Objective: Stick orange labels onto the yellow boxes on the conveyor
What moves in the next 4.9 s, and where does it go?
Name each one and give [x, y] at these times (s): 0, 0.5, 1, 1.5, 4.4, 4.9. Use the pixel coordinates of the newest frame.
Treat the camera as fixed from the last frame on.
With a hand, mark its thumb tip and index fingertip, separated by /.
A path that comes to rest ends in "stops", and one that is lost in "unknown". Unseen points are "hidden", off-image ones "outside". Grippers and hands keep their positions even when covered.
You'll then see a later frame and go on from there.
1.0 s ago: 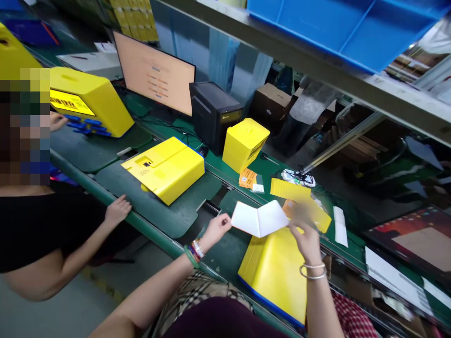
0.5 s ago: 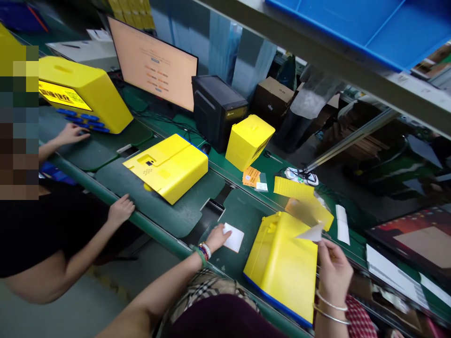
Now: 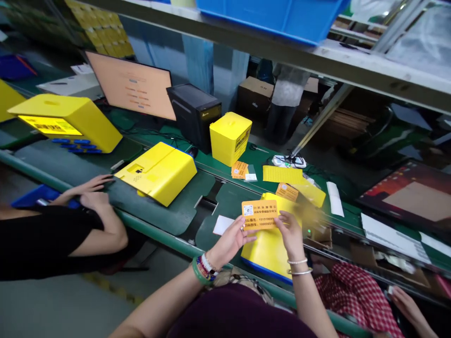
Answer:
yellow box with blue base: [271, 241] [271, 241] [271, 241] [271, 241] [272, 232] [268, 226]
orange printed label: [260, 215] [288, 212] [290, 208] [288, 210] hidden hidden
left hand: [245, 218]/[252, 215] [275, 207]/[271, 209] [279, 202]/[273, 206] [275, 205]/[271, 210] [252, 205]/[253, 202] [224, 226]/[226, 223]
right hand: [276, 219]/[278, 215] [303, 219]/[302, 221] [303, 215]/[302, 218] [301, 217]/[300, 220] [289, 223]/[300, 217] [277, 213]/[279, 203]

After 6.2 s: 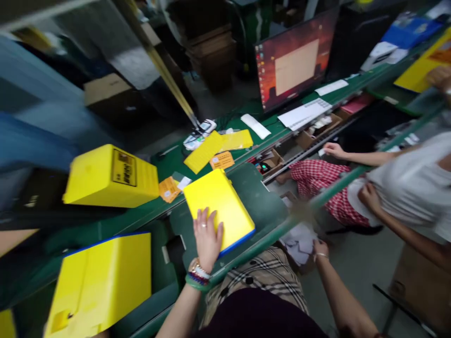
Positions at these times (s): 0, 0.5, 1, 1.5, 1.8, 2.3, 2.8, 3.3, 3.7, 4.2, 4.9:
orange printed label: [222, 161] [222, 161] [220, 164] [216, 162] [185, 182] [170, 248] [152, 269] [194, 198] [163, 256] [190, 248] [211, 188]
white backing paper: hidden hidden hidden hidden hidden [182, 230] [172, 244] [200, 251] stops
left hand: [218, 222]/[215, 211] [209, 226]/[204, 213] [208, 226]/[201, 214] [206, 227]/[202, 214] [177, 213]/[185, 208] [171, 252]/[180, 250] [155, 279]/[165, 278] [185, 277]/[184, 283] [153, 280]/[173, 258] [173, 268]/[182, 249] [195, 199]/[197, 205]

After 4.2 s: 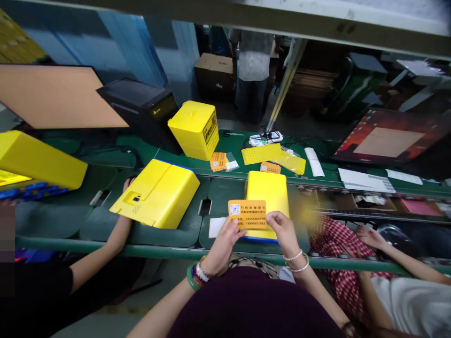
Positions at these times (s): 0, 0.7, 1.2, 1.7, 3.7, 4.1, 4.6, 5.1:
yellow box with blue base: [267, 202] [267, 202] [267, 202] [267, 202] [269, 212] [271, 209] stops
orange printed label: [247, 214] [273, 181] [272, 180] [272, 181] hidden hidden hidden hidden
white backing paper: [217, 227] [217, 227] [217, 227] [217, 227] [219, 228] [238, 240] [292, 274] [296, 280]
left hand: [236, 218]/[240, 210] [256, 183]/[255, 188] [256, 183]/[255, 188] [256, 184]/[255, 188] [230, 227]/[229, 227] [233, 247]/[235, 243] [256, 253]/[256, 249] [247, 256]/[247, 254]
right hand: [267, 217]/[268, 219] [284, 187]/[285, 190] [284, 186]/[284, 191] [284, 187]/[283, 191] [260, 236]/[259, 227] [244, 256]/[238, 246] [298, 282]/[295, 279] [282, 270]/[283, 268]

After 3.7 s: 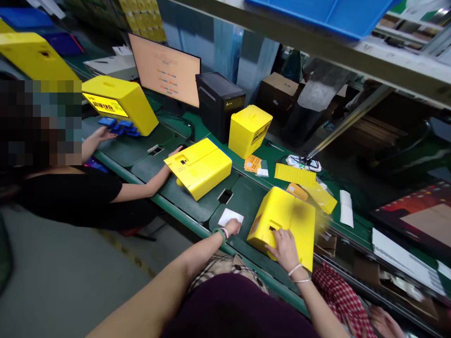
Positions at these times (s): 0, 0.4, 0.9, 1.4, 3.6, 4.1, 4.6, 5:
yellow box with blue base: [283, 228] [409, 303] stops
yellow box with blue base: [199, 167] [199, 167] [199, 167] [199, 167] [249, 200] [267, 222] [270, 222] [274, 221]
white backing paper: [230, 219] [244, 238] [282, 303] [283, 313] hidden hidden hidden hidden
left hand: [243, 221]/[242, 221] [238, 241]/[240, 239] [258, 257]/[259, 255] [249, 256]/[248, 254] [233, 192]/[237, 179] [250, 221]/[246, 201] [252, 217]/[248, 203] [257, 219]/[253, 203]
right hand: [270, 243]/[272, 234] [250, 252]/[248, 240] [287, 313]/[283, 308] [272, 292]/[273, 291] [264, 221]/[263, 223] [297, 222]/[291, 221] unknown

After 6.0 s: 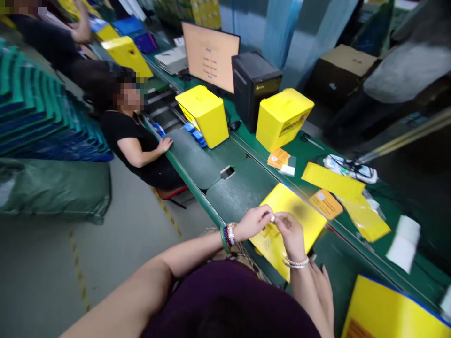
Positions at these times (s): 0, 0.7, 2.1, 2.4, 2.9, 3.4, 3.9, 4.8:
yellow box with blue base: [288, 228] [288, 228] [288, 228] [288, 228] [288, 228] [286, 219] [284, 215] hidden
small yellow sticker: [273, 219] [258, 227] hidden hidden hidden hidden hidden hidden
left hand: [273, 217]/[274, 220] [251, 219]/[250, 232] [249, 227]/[245, 228] [249, 226]/[245, 228] [250, 225]/[249, 227] [269, 220]/[266, 216] [285, 189]/[299, 193] unknown
right hand: [274, 220]/[274, 218] [262, 228]/[261, 232] [272, 229]/[271, 230] [266, 230]/[269, 229] [265, 233]/[269, 228] [265, 224]/[269, 220] [306, 246]/[315, 240] [309, 242]/[303, 236]

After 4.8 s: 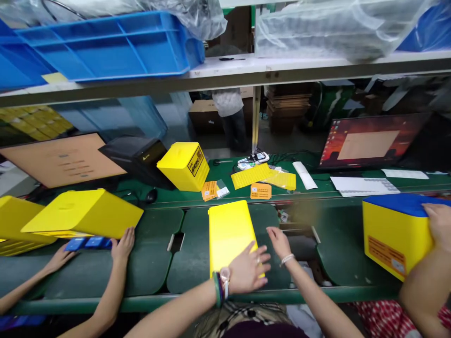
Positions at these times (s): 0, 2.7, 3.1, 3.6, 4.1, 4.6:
orange printed label: [261, 191] [256, 219] [212, 235] [252, 215] [241, 217] [234, 212]
right hand: [269, 231]/[265, 231] [261, 221]/[262, 222] [207, 259]/[206, 253] [260, 226]/[261, 226] [254, 223]/[256, 225] [247, 213]/[250, 216]

